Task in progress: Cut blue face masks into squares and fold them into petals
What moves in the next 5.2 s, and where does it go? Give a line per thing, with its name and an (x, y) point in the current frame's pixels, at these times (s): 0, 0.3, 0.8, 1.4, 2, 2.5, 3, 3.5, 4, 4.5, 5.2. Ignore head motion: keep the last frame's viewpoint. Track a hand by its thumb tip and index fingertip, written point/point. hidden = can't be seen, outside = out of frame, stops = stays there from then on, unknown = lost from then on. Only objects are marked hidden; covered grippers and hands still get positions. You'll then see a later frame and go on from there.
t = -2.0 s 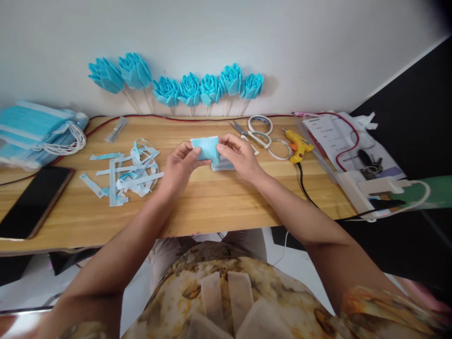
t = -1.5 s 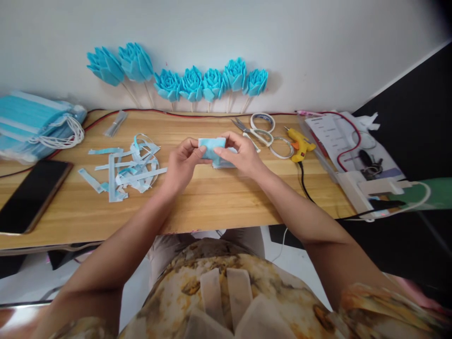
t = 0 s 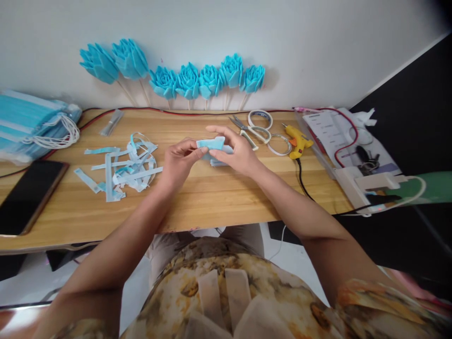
blue and white mask square: (210, 146) (205, 143) (202, 142) (192, 137) (163, 107) (164, 118) (170, 121) (184, 128) (183, 128) (182, 128) (178, 124)
white-handled scissors: (250, 133) (250, 133) (250, 133) (248, 133) (248, 119) (217, 149) (216, 153) stops
left hand: (211, 147)/(202, 157) (205, 142)/(197, 150) (204, 142)/(200, 142) (197, 138)/(192, 138) (165, 111)/(161, 103) (164, 121)/(160, 118) (172, 123)/(167, 122) (186, 129)/(184, 128) (187, 129)/(184, 128) (185, 129)/(184, 127) (182, 119)/(180, 124)
right hand: (209, 152)/(206, 130) (214, 147)/(207, 131) (209, 147)/(207, 143) (240, 125)/(239, 125) (242, 119)/(234, 116) (218, 136)/(203, 150) (216, 143)/(202, 155) (214, 143)/(202, 152) (215, 136)/(201, 149) (215, 136)/(202, 150) (214, 141)/(201, 152)

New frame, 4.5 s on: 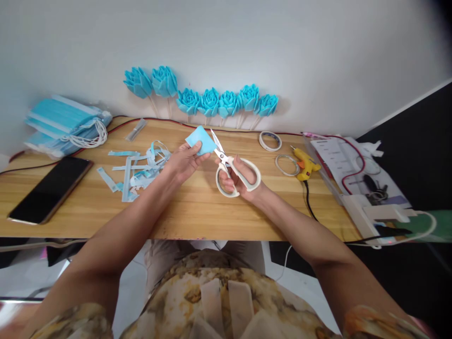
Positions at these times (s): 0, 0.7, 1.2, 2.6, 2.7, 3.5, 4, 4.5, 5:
blue and white mask square: (201, 141) (198, 138) (193, 139) (203, 146) (203, 145) (199, 143) (208, 150) stops
left hand: (202, 142)/(202, 141) (202, 134)/(200, 139) (199, 133)/(195, 138) (212, 143)/(210, 147) (212, 142)/(209, 147) (204, 134)/(202, 141) (214, 143)/(213, 150) stops
right hand: (231, 153)/(217, 163) (230, 157)/(215, 165) (230, 157)/(213, 169) (227, 157)/(214, 164) (226, 157)/(214, 164) (233, 159)/(209, 160) (234, 156)/(212, 156) (234, 157)/(214, 152) (235, 159)/(217, 153)

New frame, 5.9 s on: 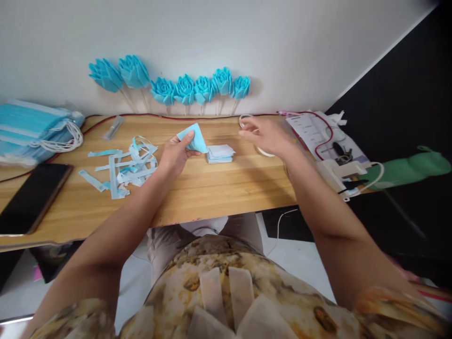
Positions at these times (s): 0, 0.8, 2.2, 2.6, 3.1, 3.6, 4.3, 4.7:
blue and white mask square: (194, 138) (202, 139) (206, 150) (209, 146) (212, 144) (205, 141) (210, 138) (200, 135)
left hand: (196, 129)/(194, 135) (201, 135)/(196, 142) (210, 146)/(205, 150) (211, 145)/(205, 152) (211, 145)/(205, 155) (202, 135)/(196, 145) (213, 145)/(211, 135) (193, 134)/(190, 132)
right hand: (240, 135)/(237, 126) (207, 135)/(209, 131) (207, 140)/(209, 145) (213, 133)/(215, 142) (217, 130)/(218, 139) (211, 136)/(212, 140) (209, 135)/(214, 142) (218, 133)/(215, 137)

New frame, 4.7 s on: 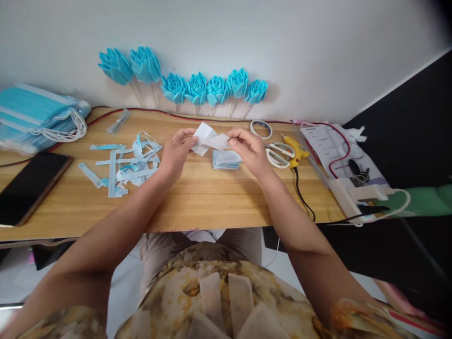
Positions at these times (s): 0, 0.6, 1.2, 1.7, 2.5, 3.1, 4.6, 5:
blue and white mask square: (208, 139) (216, 158) (218, 157) (218, 155) (220, 150) (216, 156) (211, 146) (209, 146)
left hand: (200, 137)/(198, 134) (216, 149)/(219, 144) (222, 150)/(223, 147) (220, 153)/(221, 144) (217, 150)/(214, 155) (217, 149)/(212, 150) (207, 139)/(203, 143) (208, 140)/(203, 144)
right hand: (227, 139)/(224, 142) (215, 155)/(210, 137) (216, 151)/(214, 131) (218, 149)/(215, 129) (224, 138)/(224, 141) (217, 145)/(217, 147) (221, 137)/(226, 149) (219, 141)/(218, 141)

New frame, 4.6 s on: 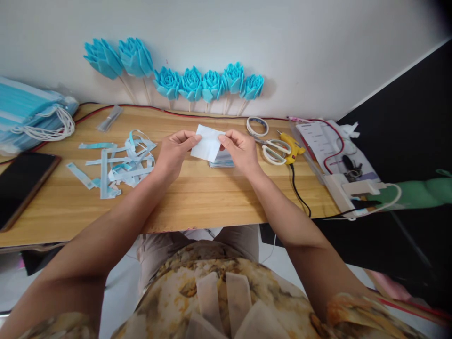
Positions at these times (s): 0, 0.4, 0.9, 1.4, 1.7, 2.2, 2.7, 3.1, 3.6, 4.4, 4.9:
blue and white mask square: (207, 143) (205, 143) (207, 149) (211, 153) (214, 146) (238, 124) (250, 136) (225, 157) (224, 156) (223, 156) hidden
stack of cut mask squares: (222, 159) (222, 159) (222, 159) (222, 159) (222, 159) (222, 159) (222, 159) (222, 159) (222, 159) (226, 158) (218, 150)
left hand: (202, 136)/(198, 141) (203, 137)/(199, 141) (206, 143)/(202, 146) (208, 147)/(205, 150) (209, 150)/(206, 153) (214, 150)/(214, 149) (220, 182)/(227, 171) (219, 187)/(222, 178) (220, 171)/(218, 172) (221, 182)/(221, 179) (220, 159)/(207, 127)
right hand: (217, 134)/(222, 146) (216, 138)/(214, 139) (217, 141)/(216, 145) (214, 143)/(213, 149) (221, 136)/(220, 143) (247, 115)/(242, 123) (252, 123)/(255, 130) (226, 150)/(226, 154) (225, 149)/(224, 154) (224, 157)/(218, 150) (217, 151)/(218, 148)

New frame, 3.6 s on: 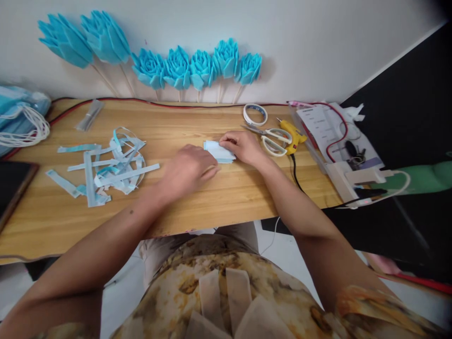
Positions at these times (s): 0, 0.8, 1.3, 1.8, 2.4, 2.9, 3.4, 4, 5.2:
stack of cut mask squares: (218, 154) (219, 155) (209, 146) (213, 146) (211, 148) stops
left hand: (217, 169)/(215, 169) (218, 179)/(218, 175) (216, 155)/(199, 119) (211, 155)/(200, 121) (211, 155)/(202, 124) (204, 153)/(199, 153) (207, 153)/(203, 149) stops
right hand: (221, 143)/(220, 148) (220, 151)/(213, 144) (212, 146)/(213, 142) (212, 157)/(205, 134) (213, 154)/(206, 131) (215, 161)/(208, 139) (212, 159)/(208, 146) (211, 152)/(219, 150) (214, 147)/(215, 144)

